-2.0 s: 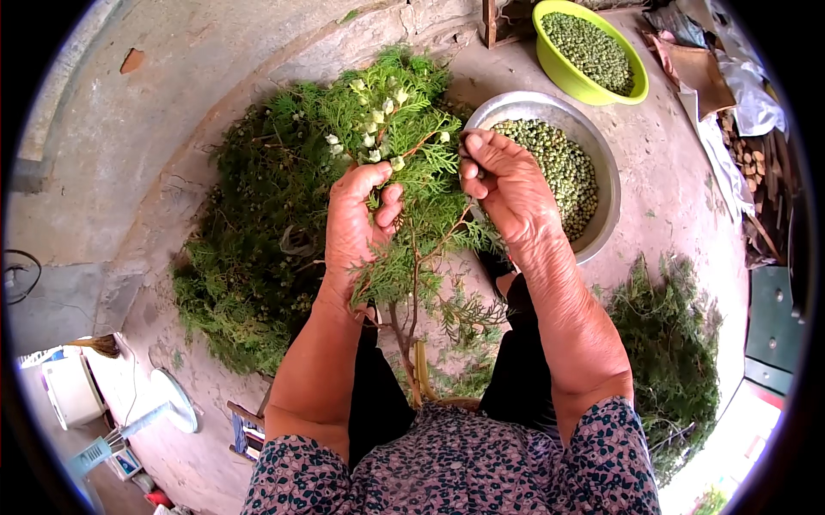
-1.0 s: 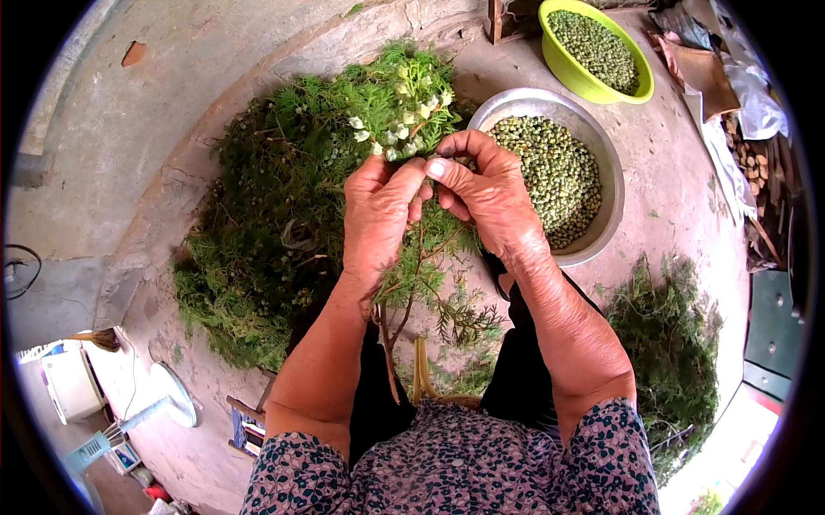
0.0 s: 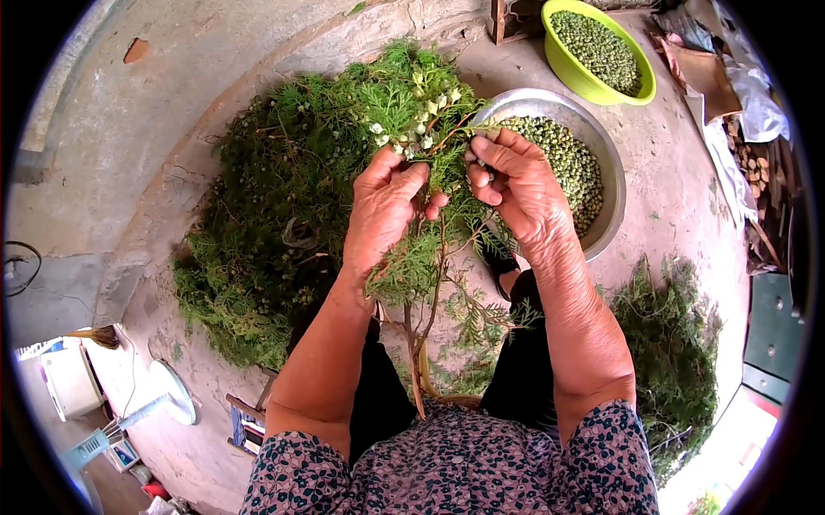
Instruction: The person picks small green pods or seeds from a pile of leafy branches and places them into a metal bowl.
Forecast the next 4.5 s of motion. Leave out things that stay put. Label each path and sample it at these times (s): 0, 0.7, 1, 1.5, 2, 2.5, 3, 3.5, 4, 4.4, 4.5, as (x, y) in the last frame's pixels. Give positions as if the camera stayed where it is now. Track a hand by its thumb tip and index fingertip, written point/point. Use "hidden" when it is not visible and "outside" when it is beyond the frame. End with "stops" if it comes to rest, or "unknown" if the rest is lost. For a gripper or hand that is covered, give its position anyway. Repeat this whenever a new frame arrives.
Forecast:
left hand: (425, 164)/(431, 151) (431, 171)/(433, 161) (431, 171)/(431, 164) (431, 173)/(428, 166) (433, 171)/(433, 164) (430, 164)/(431, 165) (430, 169)/(432, 173) (423, 160)/(421, 169) (418, 171)/(415, 169) (416, 164)/(420, 170) (417, 164)/(422, 169)
right hand: (481, 140)/(476, 139) (448, 160)/(447, 149) (439, 168)/(443, 161) (441, 157)/(449, 166) (446, 154)/(445, 164) (448, 155)/(445, 152) (438, 169)/(441, 168) (459, 162)/(451, 153) (518, 133)/(504, 114) (589, 129)/(597, 113) (574, 126)/(573, 110)

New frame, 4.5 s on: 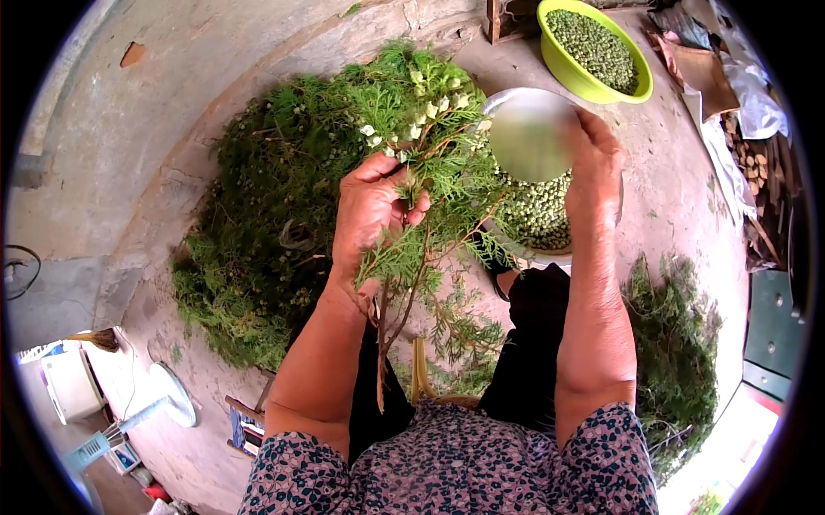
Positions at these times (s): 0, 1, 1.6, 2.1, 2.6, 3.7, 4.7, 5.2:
leafy cypress branch with green pods: (428, 209) (424, 216) (421, 216) (433, 217) (435, 225) stops
left hand: (410, 164)/(414, 169) (415, 176)/(418, 168) (395, 159)/(402, 151) (434, 177)/(438, 167) (441, 180)/(448, 182) (434, 181)/(434, 184) stops
right hand: (566, 124)/(565, 108) (447, 186)/(437, 172) (459, 165)/(450, 156) (510, 131)/(512, 117) (444, 170)/(441, 163) (428, 182)/(432, 170) (445, 177)/(440, 161) (449, 182)/(441, 158)

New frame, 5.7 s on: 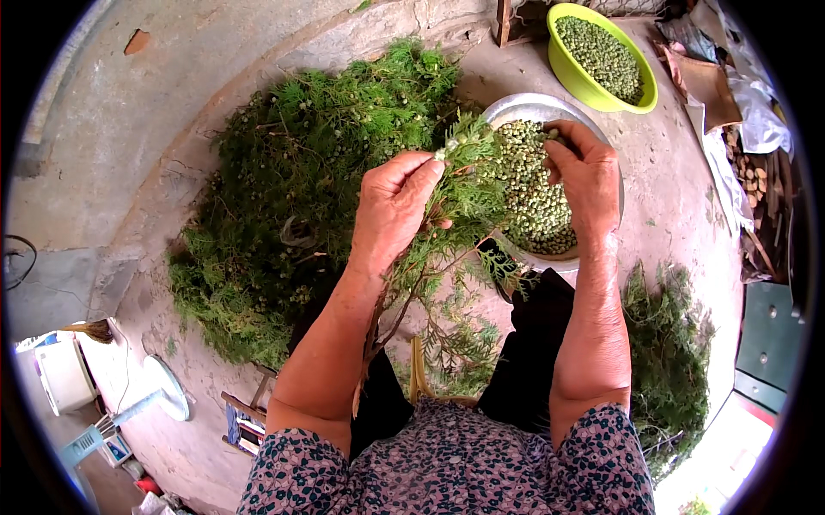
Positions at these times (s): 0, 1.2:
right hand: (547, 144)/(545, 132) (587, 137)/(586, 125)

